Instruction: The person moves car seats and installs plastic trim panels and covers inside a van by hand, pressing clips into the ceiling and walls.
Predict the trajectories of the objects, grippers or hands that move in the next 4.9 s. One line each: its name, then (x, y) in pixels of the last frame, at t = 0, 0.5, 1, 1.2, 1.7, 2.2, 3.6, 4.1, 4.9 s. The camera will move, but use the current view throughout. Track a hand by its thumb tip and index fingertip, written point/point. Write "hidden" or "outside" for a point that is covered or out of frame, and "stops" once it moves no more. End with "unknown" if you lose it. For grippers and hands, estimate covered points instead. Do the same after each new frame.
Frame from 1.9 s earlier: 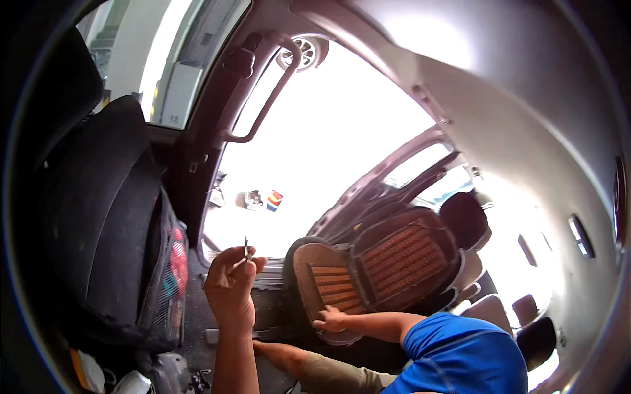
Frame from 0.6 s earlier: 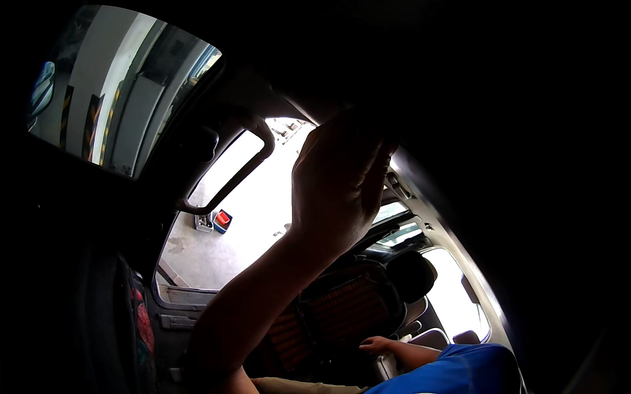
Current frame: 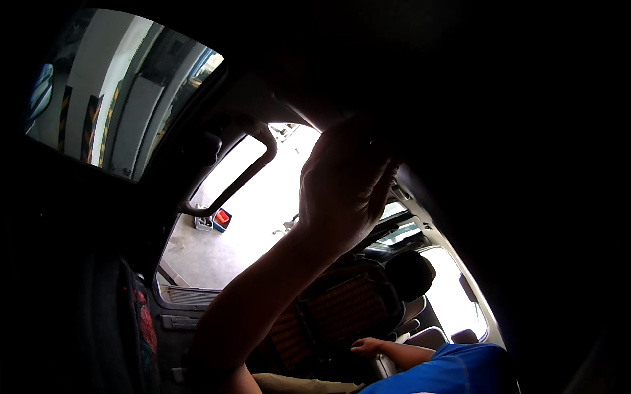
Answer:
left hand: (397, 154)/(409, 121) (377, 157)/(400, 133) (390, 164)/(414, 132) (390, 160)/(413, 127) (384, 155)/(414, 126) (384, 169)/(409, 125) (427, 230)/(400, 117) (403, 222)/(392, 133) (399, 203)/(418, 122)
right hand: (350, 350)/(351, 349) (352, 349)/(353, 347) (385, 320)/(386, 320) (393, 328)/(396, 329) (394, 335)/(396, 336) (423, 332)/(425, 334) (408, 343)/(409, 344) (357, 279)/(359, 262) (435, 239)/(441, 214)

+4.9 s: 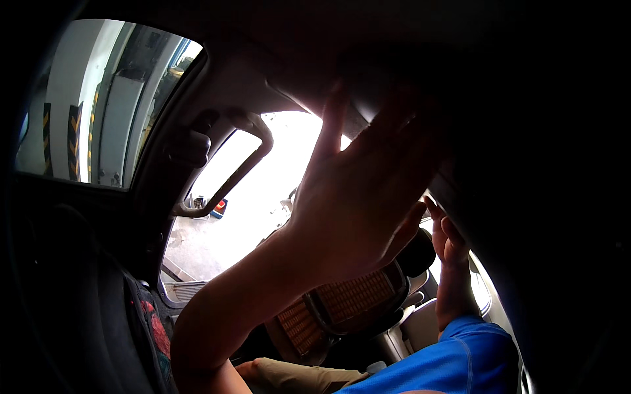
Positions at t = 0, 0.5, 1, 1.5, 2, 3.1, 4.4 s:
left hand: (420, 205)/(448, 124) (439, 192)/(453, 121) (427, 194)/(452, 115) (432, 215)/(432, 130) (282, 270)/(216, 242) outside outside
right hand: (447, 229)/(453, 203) (444, 228)/(446, 198) (457, 224)/(457, 187) (443, 214)/(449, 188) (410, 215)/(418, 188) outside outside

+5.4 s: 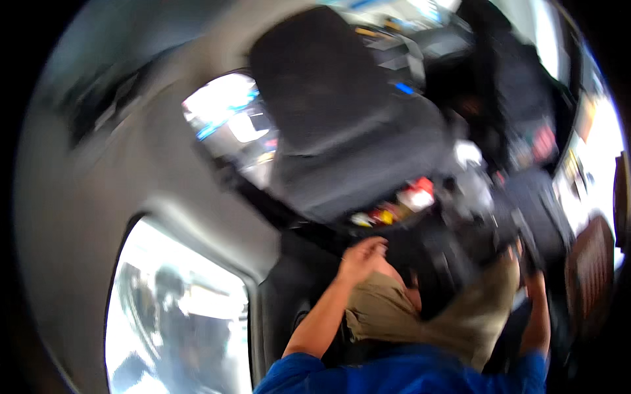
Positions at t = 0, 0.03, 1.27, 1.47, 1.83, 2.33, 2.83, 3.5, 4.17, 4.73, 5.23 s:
small black plastic trim piece: hidden hidden (501, 215) (485, 205) (365, 155) (137, 80) (89, 106) (93, 94) (97, 90) (109, 81) hidden
left hand: (386, 254)/(389, 247) (382, 253)/(385, 245) (468, 237)/(470, 230) (473, 222)/(472, 208) (357, 176)/(353, 166) (175, 88)/(184, 86) (145, 94)/(164, 75) (145, 78)/(164, 64) (151, 63)/(167, 57) (154, 67)/(165, 55) (266, 201)/(275, 194)
right hand: (526, 277)/(526, 278) (520, 282)/(520, 283) (502, 219)/(496, 212) (486, 214)/(481, 207) (363, 175)/(369, 155) (178, 83)/(184, 85) (152, 69)/(162, 69) (153, 58)/(167, 64) (155, 54)/(169, 63) (305, 128)/(312, 129) (515, 269)/(515, 272)

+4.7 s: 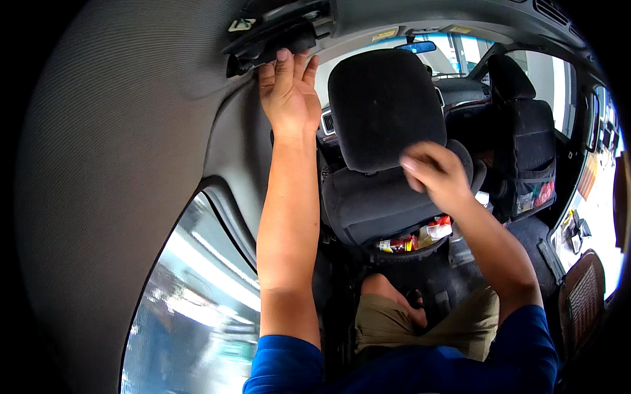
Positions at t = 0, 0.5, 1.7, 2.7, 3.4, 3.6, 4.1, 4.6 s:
small black plastic trim piece: (286, 41) hidden hidden (202, 68) hidden hidden hidden hidden
gray curved plastic trim cover: (529, 291) (529, 291) hidden (318, 139) (195, 127) (187, 97) (156, 92) (181, 65)
left hand: (274, 52)/(282, 45) (354, 216)/(361, 211) (428, 283)/(428, 280) (304, 193)/(298, 165) (165, 178)/(179, 136) (161, 153)/(179, 118) (216, 174)/(133, 157) (203, 106)/(150, 72)
right hand: (411, 160)/(409, 161) (515, 297)/(515, 299) (519, 331)/(523, 331) (363, 173)/(354, 116) (261, 123)/(267, 88) (254, 102)/(262, 70) (245, 83)/(259, 60) (233, 83)/(248, 56)

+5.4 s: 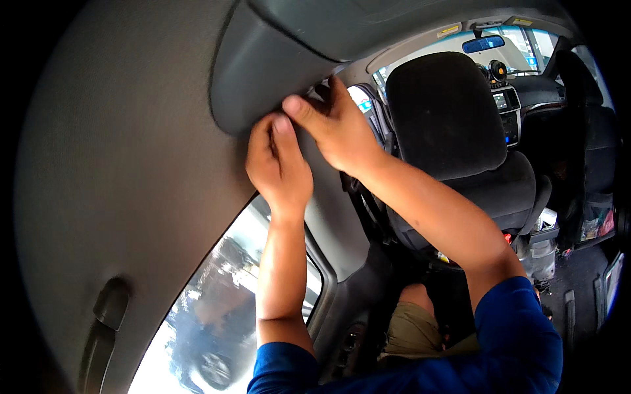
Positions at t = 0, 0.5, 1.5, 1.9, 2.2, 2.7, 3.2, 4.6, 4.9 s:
gray curved plastic trim cover: (261, 74) (261, 68) (264, 63) (273, 70) (294, 84) (287, 69) (288, 109) (248, 94) (236, 99)
left hand: (283, 118)/(287, 118) (270, 106)/(286, 106) (282, 109)/(223, 93) (286, 107)/(217, 90) (289, 124)/(236, 112) (284, 115)/(232, 96) (233, 147)/(215, 124) (245, 122)/(215, 94) (247, 121)/(215, 92)
right hand: (289, 104)/(308, 73) (295, 99)/(314, 77) (318, 94)/(329, 87) (341, 81)/(341, 55) (350, 90)/(341, 58) (340, 90)/(347, 54) (316, 116)/(349, 71) (282, 137)/(283, 103) (269, 121)/(271, 118)

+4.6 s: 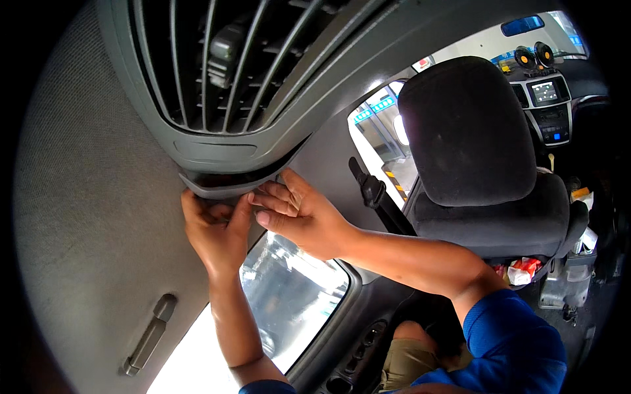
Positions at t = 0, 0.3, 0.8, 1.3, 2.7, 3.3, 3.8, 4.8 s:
gray curved plastic trim cover: (229, 187) (224, 189) (222, 186) (218, 186) (227, 168) (228, 170) (223, 175) (213, 188)
left hand: (241, 195)/(211, 181) (240, 196)/(211, 179) (240, 193)/(226, 181) (228, 201)/(193, 190) (257, 174)/(245, 193) (258, 204)/(238, 202) (247, 167)/(224, 175) (242, 193)/(195, 178)
right hand: (260, 216)/(276, 162) (261, 188)/(266, 180) (254, 188)/(270, 181) (252, 185)/(266, 184) (266, 170)/(315, 104) (295, 167)/(336, 121) (311, 125)/(317, 105) (330, 226)/(327, 170)

